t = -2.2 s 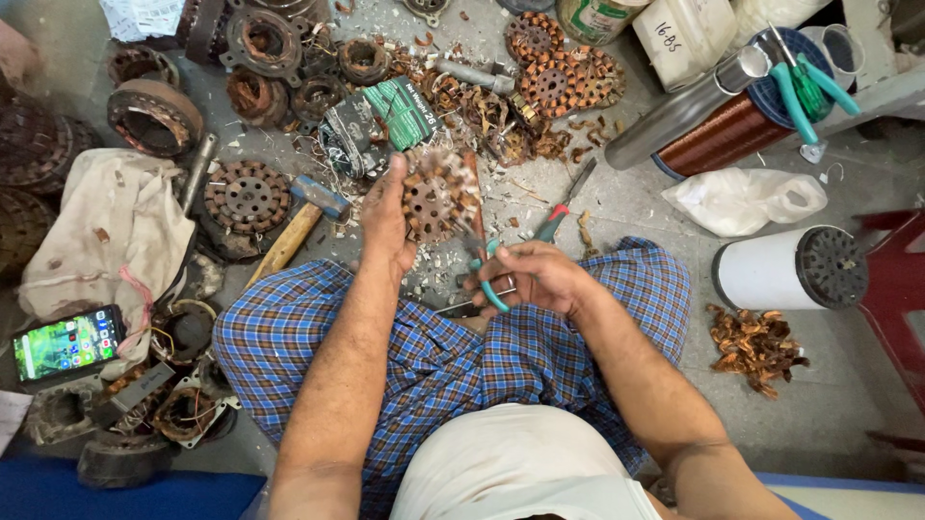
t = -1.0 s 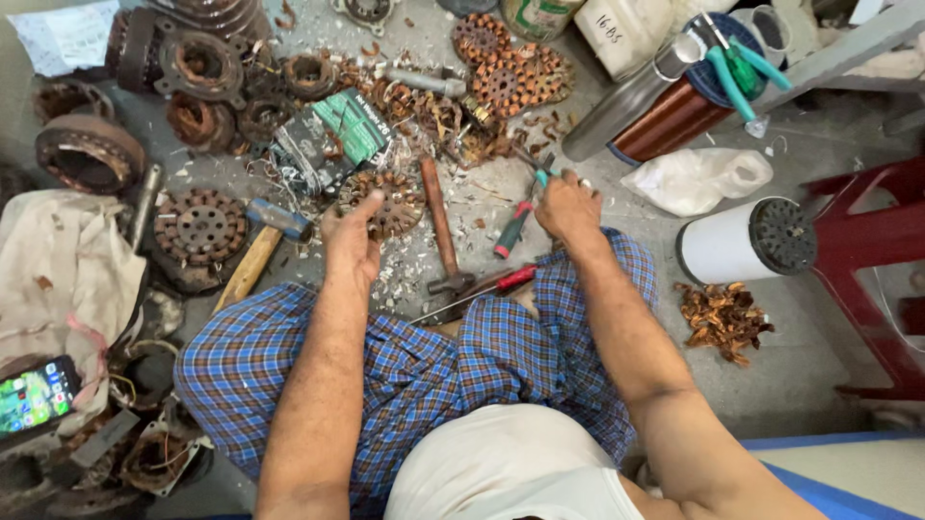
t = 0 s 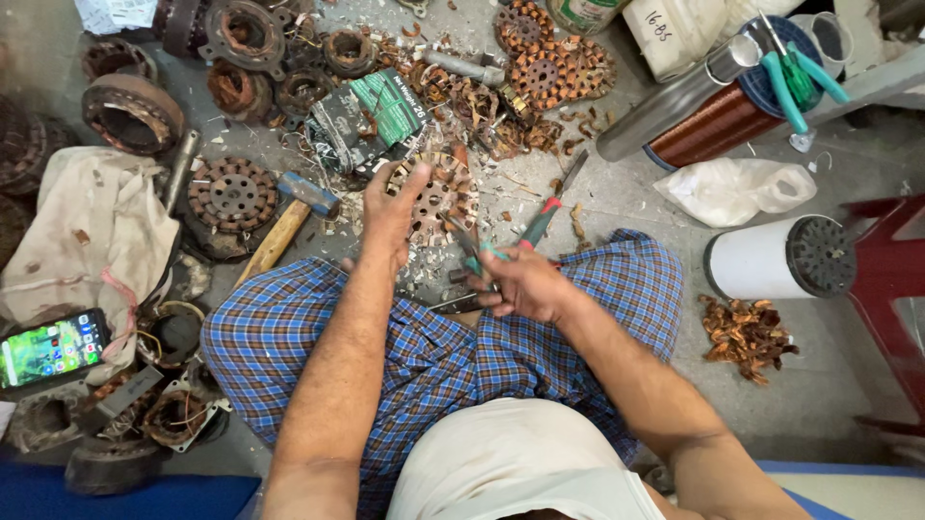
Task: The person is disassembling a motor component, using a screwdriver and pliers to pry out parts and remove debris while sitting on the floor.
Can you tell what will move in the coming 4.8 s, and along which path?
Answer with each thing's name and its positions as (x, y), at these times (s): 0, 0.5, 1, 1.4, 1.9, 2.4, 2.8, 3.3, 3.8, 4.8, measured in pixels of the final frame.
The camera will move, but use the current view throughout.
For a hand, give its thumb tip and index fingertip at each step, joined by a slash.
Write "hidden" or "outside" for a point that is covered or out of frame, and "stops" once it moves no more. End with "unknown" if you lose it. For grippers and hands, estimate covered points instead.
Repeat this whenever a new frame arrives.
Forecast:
stripped slotted stator core: (434, 196) (438, 203) (436, 189) (424, 184) (418, 189) (408, 187) (409, 182) (420, 187) (416, 192) (406, 186)
teal-handled long-nose pliers: (478, 250) (474, 261) (474, 248) (470, 243) (470, 233) (566, 169) (488, 209) (473, 224) (469, 224) (583, 152)
left hand: (428, 167)/(393, 162) (432, 165)/(407, 163) (435, 173)/(402, 166) (421, 170)/(390, 169) (412, 182)/(374, 180) (415, 190)/(368, 172) (418, 182)/(371, 172) (419, 175)/(383, 168) (422, 183)/(397, 185) (416, 187)/(369, 183)
right hand: (479, 256)/(482, 284) (498, 264)/(495, 294) (473, 251)/(475, 276) (464, 256)/(464, 267) (464, 235)/(456, 251) (566, 191)/(572, 179) (503, 235)/(501, 213) (471, 251)/(482, 242) (471, 235)/(492, 224) (590, 173)/(596, 154)

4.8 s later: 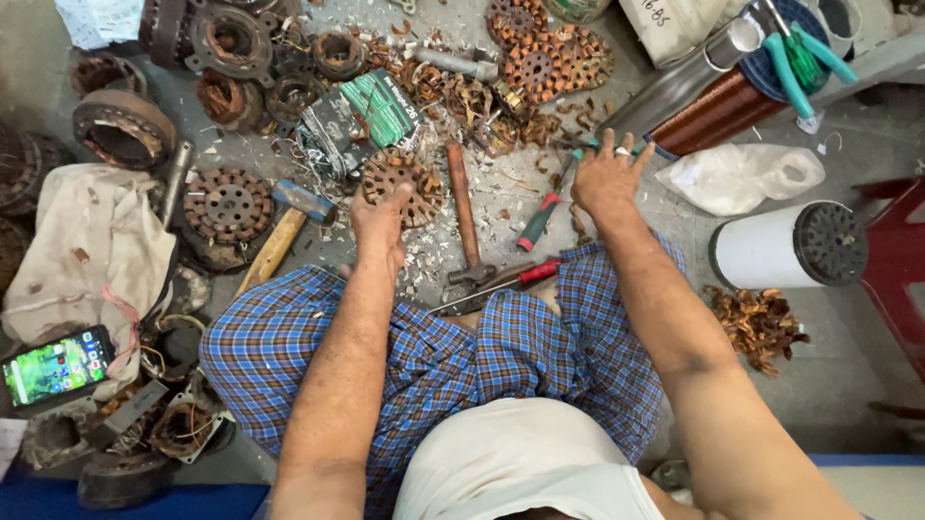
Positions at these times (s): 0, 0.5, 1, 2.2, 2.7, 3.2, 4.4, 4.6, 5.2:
teal-handled long-nose pliers: (582, 146) (492, 205) (474, 211) (521, 199) (489, 209) (484, 217) (471, 223) (472, 256) (567, 169)
right hand: (589, 167)/(596, 148) (518, 222)/(504, 208) (481, 234)/(488, 217) (531, 220)/(524, 205) (513, 229)/(500, 209) (491, 235)/(493, 217) (474, 235)/(469, 255) (460, 262)/(462, 265) (576, 197)/(575, 171)

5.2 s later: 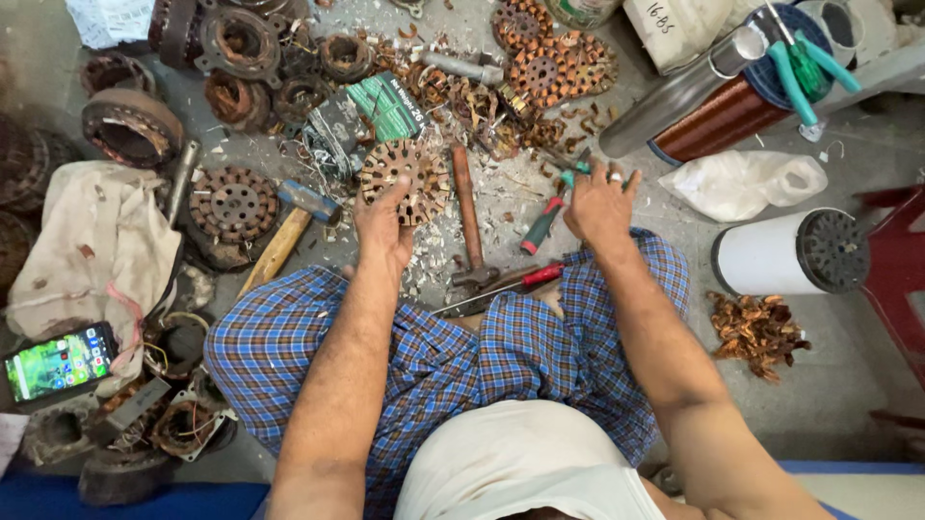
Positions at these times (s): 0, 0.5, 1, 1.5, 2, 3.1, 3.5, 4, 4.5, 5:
stripped slotted stator core: (405, 182) (406, 181) (416, 182) (399, 192) (411, 177) (420, 183) (401, 190) (391, 196) (395, 184) (267, 492)
teal-handled long-nose pliers: (571, 172) (483, 204) (483, 217) (566, 174) (562, 168) (532, 210) (568, 186) (455, 240) (518, 182) (499, 174)
left hand: (410, 179)/(360, 186) (412, 181)/(358, 191) (419, 179)/(372, 182) (399, 187)/(370, 180) (397, 170)/(366, 185) (403, 169)/(370, 180) (380, 176)/(358, 183) (362, 179)/(348, 188) (400, 192)/(380, 172) (244, 473)/(217, 462)
right hand: (580, 199)/(579, 174) (512, 217)/(493, 204) (476, 241)/(470, 238) (561, 191)/(564, 173) (574, 188)/(560, 169) (517, 224)/(507, 219) (552, 193)/(552, 189) (452, 268)/(462, 247) (502, 197)/(511, 196) (489, 184)/(499, 191)

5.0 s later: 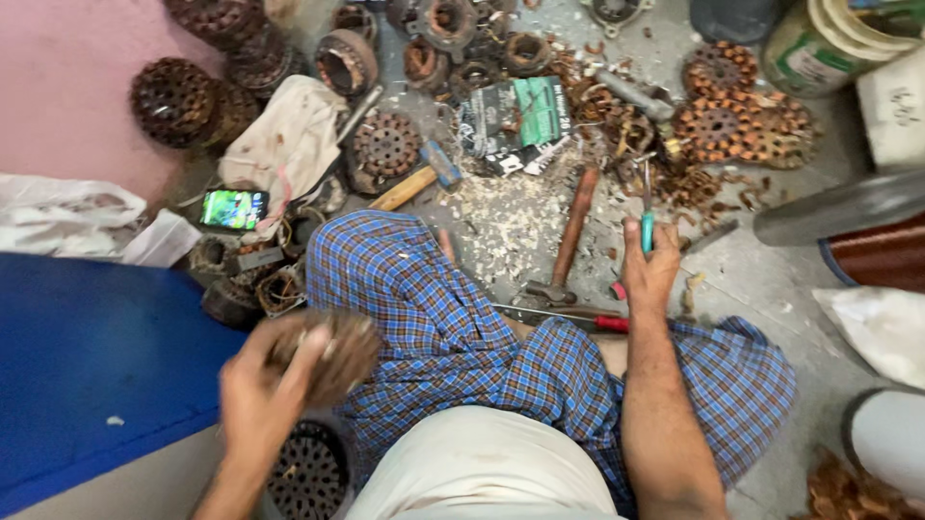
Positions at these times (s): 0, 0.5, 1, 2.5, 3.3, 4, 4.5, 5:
stripped slotted stator core: (325, 357) (286, 511) (297, 485) hidden hidden hidden hidden hidden
teal-handled long-nose pliers: (646, 220) (601, 225) (562, 225) hidden (558, 194) stops
rusty brown round stator: (384, 146) (384, 146) (384, 146) (557, 194) outside stops
dark stator with copper windings: (173, 101) (173, 101) (173, 101) (173, 101) (173, 101) (173, 101) (179, 63) (318, 53)
left hand: (318, 341)/(307, 323) (279, 492)/(271, 489) (337, 198)/(324, 196) (534, 176)/(532, 154) (501, 132)/(489, 117) (251, 92)/(230, 77) (221, 73)/(121, 50) (225, 70)/(311, 35)
right hand: (631, 224)/(639, 237) (588, 236)/(600, 234) (554, 253)/(568, 229) (580, 208)/(581, 197) (595, 44)/(589, 42) (576, 277)/(578, 272) (569, 265)/(570, 261) (570, 270)/(570, 266)

